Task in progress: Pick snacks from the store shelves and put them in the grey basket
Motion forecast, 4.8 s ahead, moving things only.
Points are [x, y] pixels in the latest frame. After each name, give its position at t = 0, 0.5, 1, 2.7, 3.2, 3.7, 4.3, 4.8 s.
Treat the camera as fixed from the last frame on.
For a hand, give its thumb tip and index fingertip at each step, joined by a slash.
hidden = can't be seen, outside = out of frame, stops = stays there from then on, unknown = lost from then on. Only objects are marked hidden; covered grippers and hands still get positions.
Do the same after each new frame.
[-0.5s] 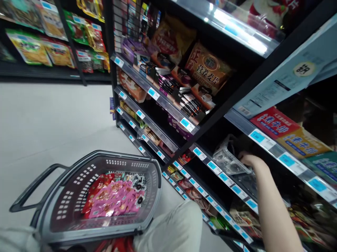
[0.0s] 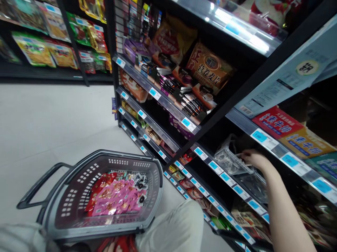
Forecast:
braised egg in white packet: hidden [218, 209] [171, 223] [142, 179] stops
braised egg in white packet: hidden hidden hidden hidden hidden [207, 191] [195, 209] [182, 209]
right hand: [242, 157]/[241, 159] [212, 190]/[209, 195] [159, 210]/[157, 218] [238, 154]/[235, 152] [242, 155]/[243, 155] [214, 201]/[217, 200] [180, 204]/[178, 200] [172, 201]/[172, 199]

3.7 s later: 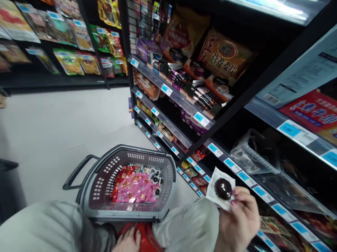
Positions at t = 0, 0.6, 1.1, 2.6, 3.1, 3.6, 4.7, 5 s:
braised egg in white packet: [222, 189] [209, 206] [196, 204] [158, 180] stops
braised egg in white packet: hidden hidden hidden hidden hidden [232, 167] [152, 178] [154, 181]
right hand: [233, 199]/[236, 199] [195, 198]/[193, 194] [186, 195]/[187, 193] [245, 151]/[246, 151] [256, 148]/[254, 149] [240, 170]/[240, 164] [148, 187]/[156, 165] [158, 177]/[153, 169]

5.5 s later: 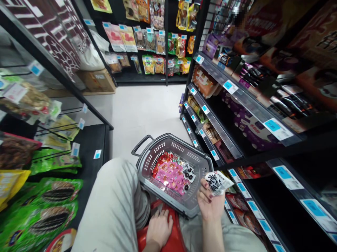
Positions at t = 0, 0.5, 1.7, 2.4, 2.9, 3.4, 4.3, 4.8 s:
braised egg in white packet: [217, 183] [211, 188] [214, 188] [221, 203] [215, 190] [209, 178] hidden hidden
right hand: [217, 181]/[211, 184] [212, 182]/[207, 186] [219, 185]/[213, 185] [236, 202]/[215, 197] [223, 198]/[213, 181] [205, 178]/[211, 176] outside outside

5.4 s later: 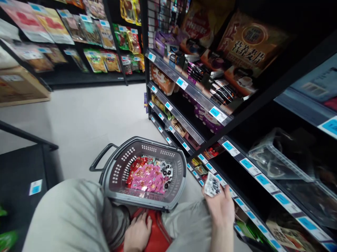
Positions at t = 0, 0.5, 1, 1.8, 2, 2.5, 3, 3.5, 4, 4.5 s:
braised egg in white packet: [213, 186] [183, 179] [185, 182] [172, 205] [156, 208] [168, 189] [174, 188] [170, 184] [172, 186] [184, 193]
right hand: [226, 182]/[218, 178] [192, 180]/[188, 173] [189, 181]/[188, 176] [172, 186]/[168, 184] [159, 191]/[152, 189] [171, 189]/[171, 184] [178, 184]/[175, 183] [170, 185]/[172, 180] [171, 187]/[174, 185] [188, 187]/[181, 191]

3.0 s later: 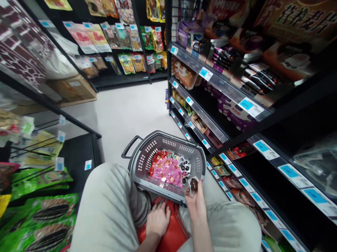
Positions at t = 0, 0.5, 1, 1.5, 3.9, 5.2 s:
braised egg in white packet: [193, 185] [190, 180] [192, 183] [205, 192] hidden hidden
braised egg in white packet: hidden hidden hidden hidden [276, 191] [205, 181]
right hand: [198, 182]/[195, 180] [190, 182]/[192, 177] [191, 184]/[194, 183] [210, 188]/[201, 189] [272, 182]/[275, 178] [205, 170]/[203, 170]

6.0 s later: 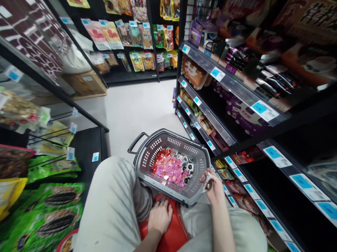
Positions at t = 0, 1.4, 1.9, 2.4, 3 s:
braised egg in white packet: hidden hidden outside [239, 174] [215, 170]
right hand: [209, 174]/[209, 171] outside outside [245, 178]/[247, 180] [220, 177]/[222, 175]

